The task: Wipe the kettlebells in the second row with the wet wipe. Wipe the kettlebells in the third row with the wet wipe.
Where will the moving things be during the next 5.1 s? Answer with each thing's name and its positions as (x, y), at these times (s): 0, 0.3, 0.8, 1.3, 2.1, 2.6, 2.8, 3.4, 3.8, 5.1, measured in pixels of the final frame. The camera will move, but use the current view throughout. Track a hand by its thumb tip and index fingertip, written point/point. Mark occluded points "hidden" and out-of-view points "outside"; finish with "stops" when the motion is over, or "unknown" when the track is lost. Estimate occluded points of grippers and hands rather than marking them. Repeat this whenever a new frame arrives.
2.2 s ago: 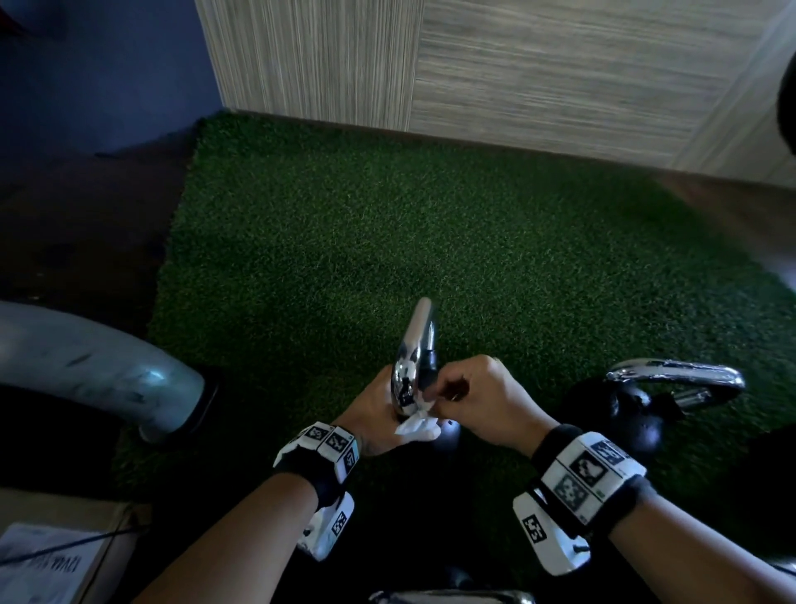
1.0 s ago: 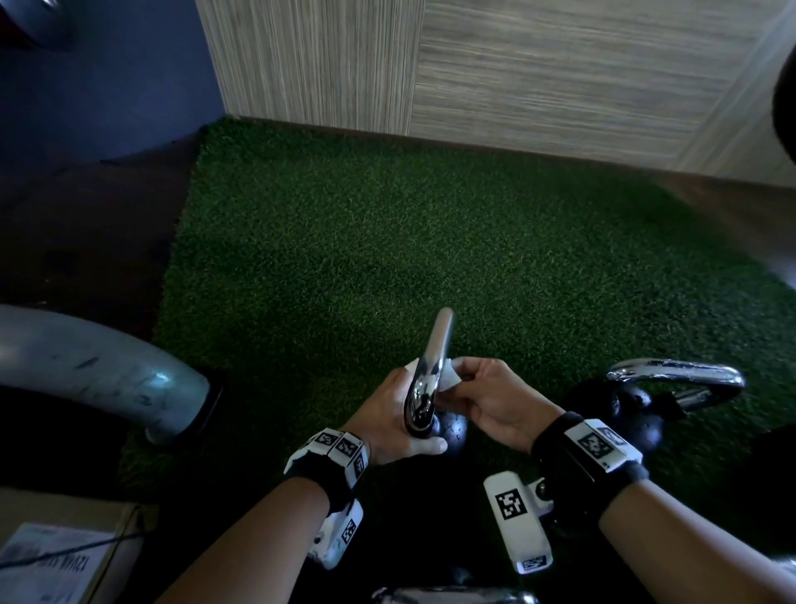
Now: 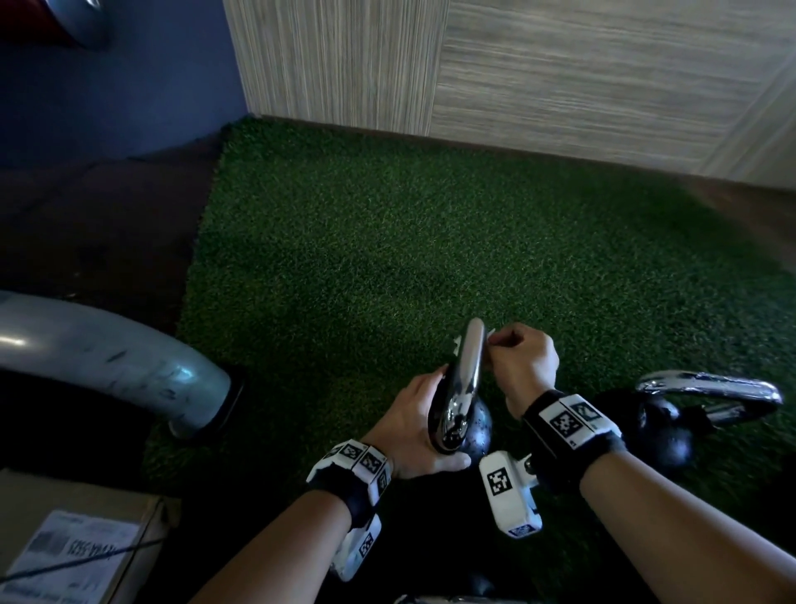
white wet wipe: (459, 344) (451, 353) (497, 341) (508, 356) (580, 379) outside outside outside outside (766, 389)
black kettlebell with chrome handle: (461, 403) (461, 405) (453, 406) (471, 413) (456, 423) (441, 404) stops
black kettlebell with chrome handle: (678, 420) (678, 420) (678, 420) (678, 420) (678, 420) (678, 420) (678, 420) (678, 420) (678, 420) (690, 431)
left hand: (467, 461)/(448, 370) (466, 462)/(448, 373) (442, 449)/(448, 390) (483, 461)/(460, 414) (428, 415)/(438, 342) (540, 483)/(563, 456) (582, 529)/(598, 504) (637, 462)/(626, 426) (603, 415)/(578, 394) (678, 460)/(613, 408)
right hand: (488, 348)/(487, 344) (477, 366)/(484, 359) (497, 346)/(472, 338) (499, 375)/(491, 364) (554, 397)/(559, 383) outside outside outside outside (762, 383)/(772, 405)

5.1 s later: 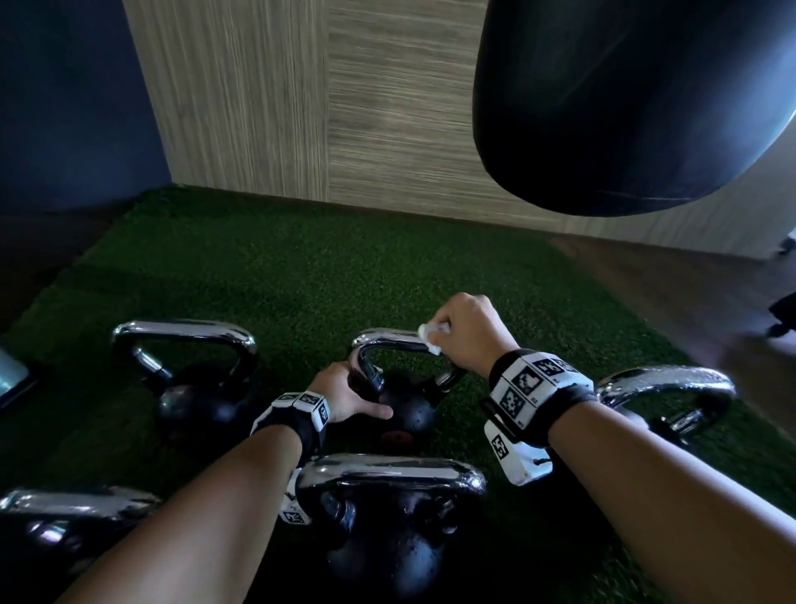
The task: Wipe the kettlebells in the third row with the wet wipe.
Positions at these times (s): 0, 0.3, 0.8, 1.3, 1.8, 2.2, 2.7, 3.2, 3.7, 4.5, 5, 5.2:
white wet wipe: (433, 335) (448, 338) (471, 346) (458, 385) (420, 317) (413, 309) (418, 340) (400, 344) (355, 346) (353, 383) (382, 352) (389, 349)
left hand: (396, 415)/(376, 386) (392, 418)/(374, 389) (392, 417)/(371, 397) (361, 428)/(351, 412) (399, 287)/(399, 311) (412, 302)/(417, 309) (427, 332)/(427, 323) (399, 340)/(409, 337) (345, 347)/(351, 333) (361, 365)/(357, 373) (387, 354)/(385, 350) (389, 364)/(386, 354)
right hand: (432, 332)/(436, 347) (450, 334)/(452, 351) (462, 346)/(464, 348) (457, 392)/(456, 389) (426, 326)/(427, 313) (416, 308)/(433, 288) (422, 394)/(437, 384) (419, 389)/(432, 373) (424, 388)/(436, 367) (442, 425)/(439, 400) (433, 421)/(420, 417) (403, 402)/(401, 384)

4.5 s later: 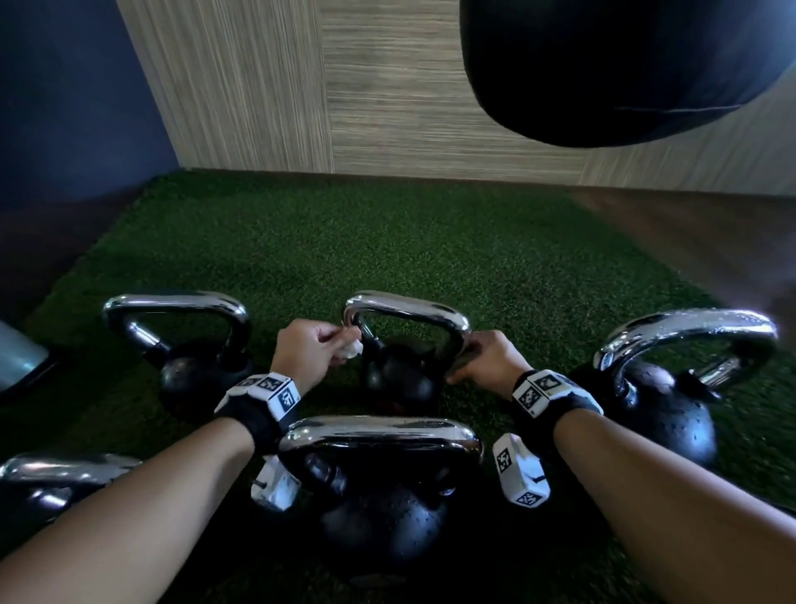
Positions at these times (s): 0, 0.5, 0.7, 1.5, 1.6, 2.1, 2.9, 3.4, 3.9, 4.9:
white wet wipe: (352, 347) (383, 316) (391, 312) (401, 287) (402, 307) (404, 367) (383, 247) (403, 266) (457, 311) (430, 294)
left hand: (359, 329)/(357, 338) (387, 318)/(387, 314) (391, 328)/(388, 318) (394, 302)/(399, 289) (393, 317)/(398, 306) (405, 373)/(405, 359) (383, 259)/(386, 253) (372, 271)/(369, 246) (434, 419)/(424, 366) (422, 400)/(420, 349)
right hand: (449, 387)/(444, 362) (438, 383)/(424, 379) (403, 365)/(404, 347) (413, 363)/(414, 345) (414, 365)/(413, 347) (416, 366)/(416, 349) (391, 268)/(394, 235) (400, 275)/(406, 263) (453, 314)/(459, 312) (428, 298)/(429, 284)

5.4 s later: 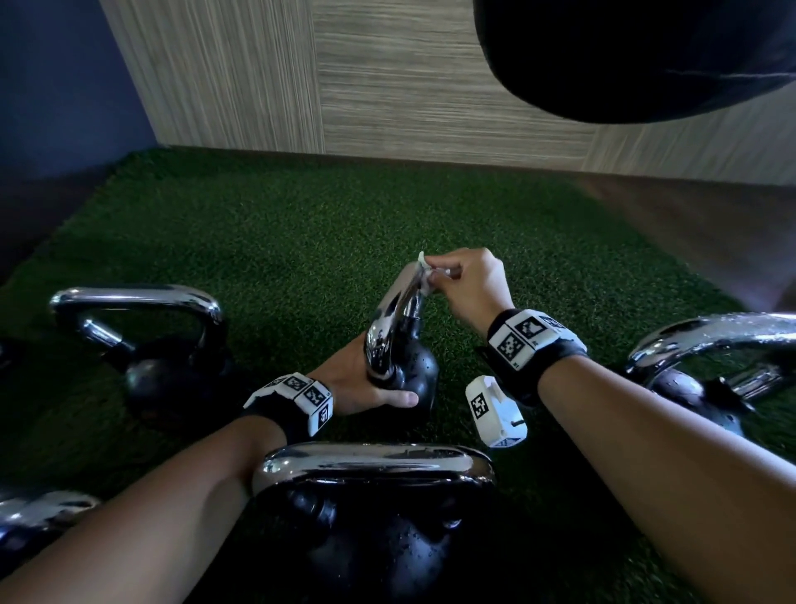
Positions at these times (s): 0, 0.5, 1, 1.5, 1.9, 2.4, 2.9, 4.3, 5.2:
white wet wipe: (427, 270) (390, 281) (380, 334) (394, 353) (394, 350) (405, 323) (416, 303) (428, 271) (443, 303)
black kettlebell with chrome handle: (400, 349) (395, 341) (390, 339) (397, 348) (399, 350) (399, 349) (399, 351) (395, 354) (384, 357)
left hand: (412, 400)/(408, 343) (420, 386)/(416, 337) (407, 387)/(414, 342) (409, 403)/(408, 374) (415, 408)/(411, 348) (407, 404)/(406, 333) (411, 409)/(408, 343) (382, 300)/(369, 317) (322, 334)/(346, 312)
right hand: (432, 273)/(425, 258) (399, 285)/(390, 268) (385, 339)/(383, 329) (394, 350)/(384, 353) (394, 352)/(379, 348) (405, 333)/(420, 316) (407, 308)/(422, 293) (426, 277)/(412, 267) (430, 326)/(435, 313)

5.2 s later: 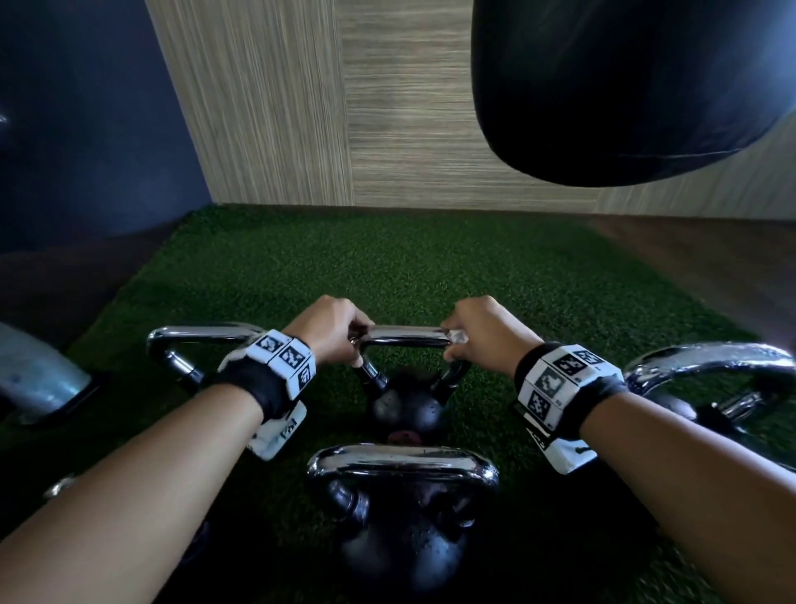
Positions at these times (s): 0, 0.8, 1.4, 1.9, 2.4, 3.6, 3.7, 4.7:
white wet wipe: (456, 338) (440, 387) (431, 468) (435, 469) (496, 473) (496, 484) (464, 465) (406, 455)
black kettlebell with chrome handle: (403, 518) (403, 518) (400, 517) (402, 512) (404, 513) outside stops
left hand: (355, 363)/(375, 345) (305, 445)/(326, 431) (379, 584)/(356, 487) (387, 578)/(361, 489) (386, 583)/(361, 487) (367, 529)/(371, 451) (403, 550)/(416, 417) (399, 446)/(420, 404)
right hand: (446, 357)/(450, 346) (447, 393)/(429, 374) (439, 464)/(427, 485) (463, 463)/(443, 479) (516, 471)/(497, 482) (499, 506)/(479, 484) (471, 494)/(460, 462) (491, 520)/(479, 489)

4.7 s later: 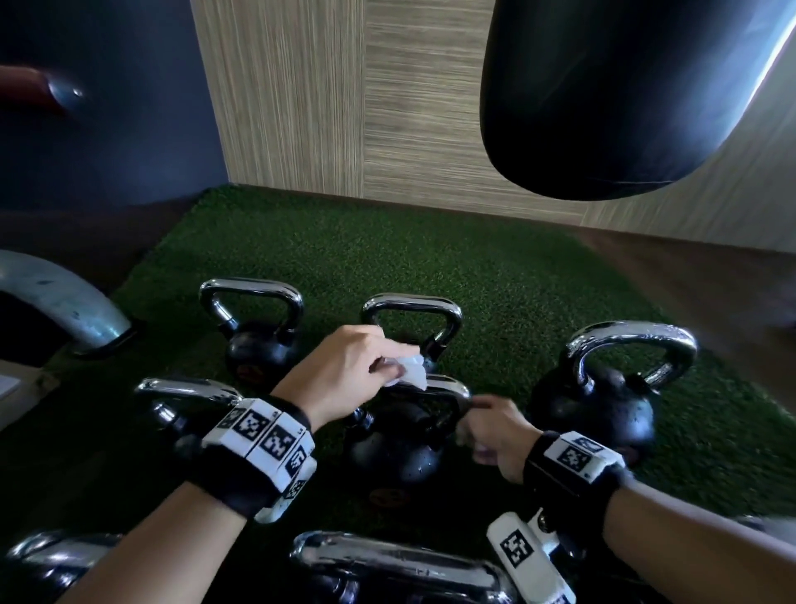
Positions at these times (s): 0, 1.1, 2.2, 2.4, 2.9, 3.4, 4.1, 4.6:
white wet wipe: (408, 371) (328, 400) (374, 370) (374, 371) (375, 363) (380, 343) (384, 421) (375, 446)
black kettlebell with chrome handle: (400, 436) (393, 425) (375, 413) (380, 411) (384, 413) stops
left hand: (404, 364)/(421, 338) (324, 408)/(331, 419) (378, 375)/(365, 390) (376, 380)/(371, 392) (381, 353)/(382, 363) (376, 356)/(377, 352) (380, 438)/(366, 431) (377, 449)/(375, 443)
right hand: (462, 436)/(456, 414) (424, 456)/(432, 418) (422, 457)/(401, 461) (396, 431)/(398, 404) (388, 433)/(397, 401) (396, 435)/(401, 402) (396, 438)/(400, 407) (414, 439)/(411, 411)

